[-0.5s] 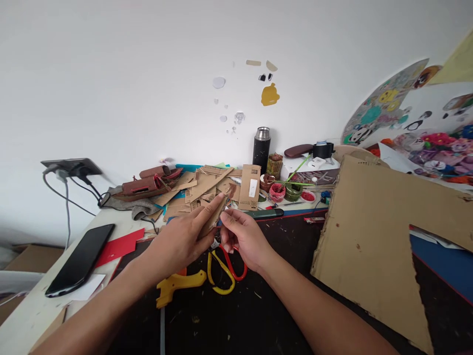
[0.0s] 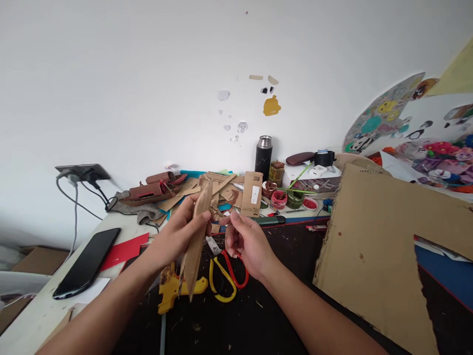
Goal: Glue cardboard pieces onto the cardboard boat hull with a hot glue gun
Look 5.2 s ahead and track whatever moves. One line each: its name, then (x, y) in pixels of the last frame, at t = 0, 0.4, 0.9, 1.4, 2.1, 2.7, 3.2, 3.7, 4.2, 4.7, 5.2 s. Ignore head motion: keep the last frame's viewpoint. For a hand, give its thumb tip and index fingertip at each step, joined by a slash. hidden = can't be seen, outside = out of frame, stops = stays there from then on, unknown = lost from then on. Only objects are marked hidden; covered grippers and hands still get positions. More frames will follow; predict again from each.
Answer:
cardboard boat hull: (196, 240) (194, 236) (198, 232) (197, 234) (195, 234) (200, 231) (173, 207) (150, 204) (113, 191) (145, 197) (177, 224)
yellow hot glue gun: (172, 287) (172, 287) (172, 287) (172, 287) (172, 287) (172, 287) (172, 287) (173, 288) (180, 272) (215, 229) (217, 204)
left hand: (212, 213)/(214, 201) (185, 189)/(203, 189) (193, 191)/(209, 196) (193, 194)/(206, 195) (193, 196)/(208, 199) (211, 210)/(215, 205) (178, 189)/(185, 188) (153, 181)/(164, 178) (114, 170)/(129, 169) (151, 181)/(156, 181) (190, 204)/(195, 199)
right hand: (231, 208)/(222, 224) (208, 233)/(206, 244) (194, 247)/(201, 257) (195, 250)/(203, 257) (195, 253)/(203, 263) (198, 248)/(205, 259) (192, 266)/(197, 270) (173, 310)/(178, 277) (178, 286)/(181, 276) (211, 225)/(208, 245) (207, 199)/(204, 221)

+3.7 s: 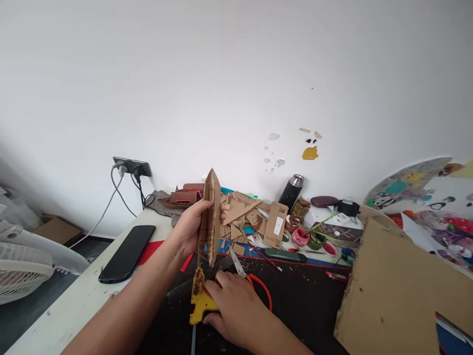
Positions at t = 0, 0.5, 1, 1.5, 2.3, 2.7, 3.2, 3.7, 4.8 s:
cardboard boat hull: (209, 219) (192, 205) (202, 211) (221, 241) (229, 250) (233, 254) (228, 257) (229, 259) (234, 257)
yellow hot glue gun: (200, 300) (213, 285) (253, 255) (259, 232) (261, 235) (262, 235) (259, 235) stops
left hand: (216, 201)/(222, 199) (199, 190)/(203, 187) (212, 199)/(210, 198) (236, 226)/(234, 220) unknown
right hand: (200, 322)/(205, 289) (213, 299)/(213, 290) (256, 251)/(244, 268) (258, 228)/(244, 244) (255, 237)/(253, 251) (256, 235)/(256, 254) (254, 236)/(249, 243) stops

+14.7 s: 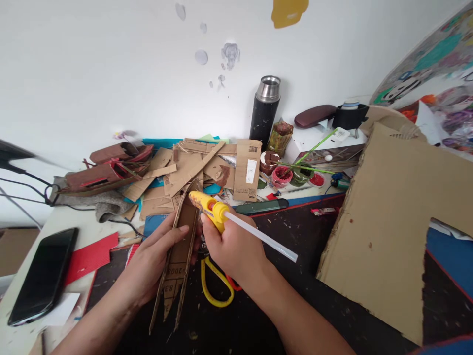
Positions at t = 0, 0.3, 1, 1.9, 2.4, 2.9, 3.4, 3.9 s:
yellow hot glue gun: (211, 209) (211, 209) (212, 207) (214, 206) (216, 204) stops
right hand: (203, 215)/(209, 218) (204, 215)/(208, 218) (206, 214)/(209, 217) (207, 213)/(211, 218) (208, 212)/(211, 214) (208, 211)/(212, 212) stops

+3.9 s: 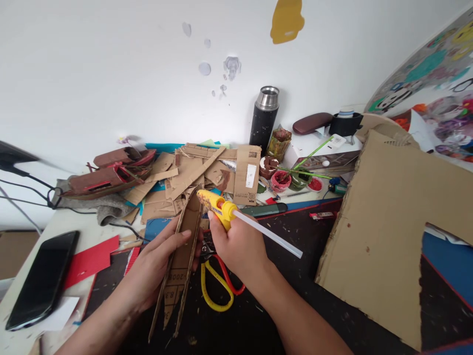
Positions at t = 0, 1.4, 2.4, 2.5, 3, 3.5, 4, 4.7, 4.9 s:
cardboard boat hull: (181, 257) (182, 257) (176, 274) (183, 277) (224, 295) (151, 243) (172, 249) (180, 256) (181, 257)
yellow hot glue gun: (219, 206) (221, 205) (227, 199) (227, 198) (228, 200) (231, 197) (218, 210) (222, 205) (223, 204)
left hand: (195, 232)/(193, 217) (197, 232)/(197, 221) (185, 243)/(196, 213) unknown
right hand: (210, 213)/(216, 215) (213, 211)/(217, 215) (232, 192)/(225, 237) (234, 193)/(225, 237) (227, 193)/(213, 210) (229, 196)/(214, 209) (206, 217)/(204, 237) (211, 212)/(208, 220) (211, 210)/(209, 222)

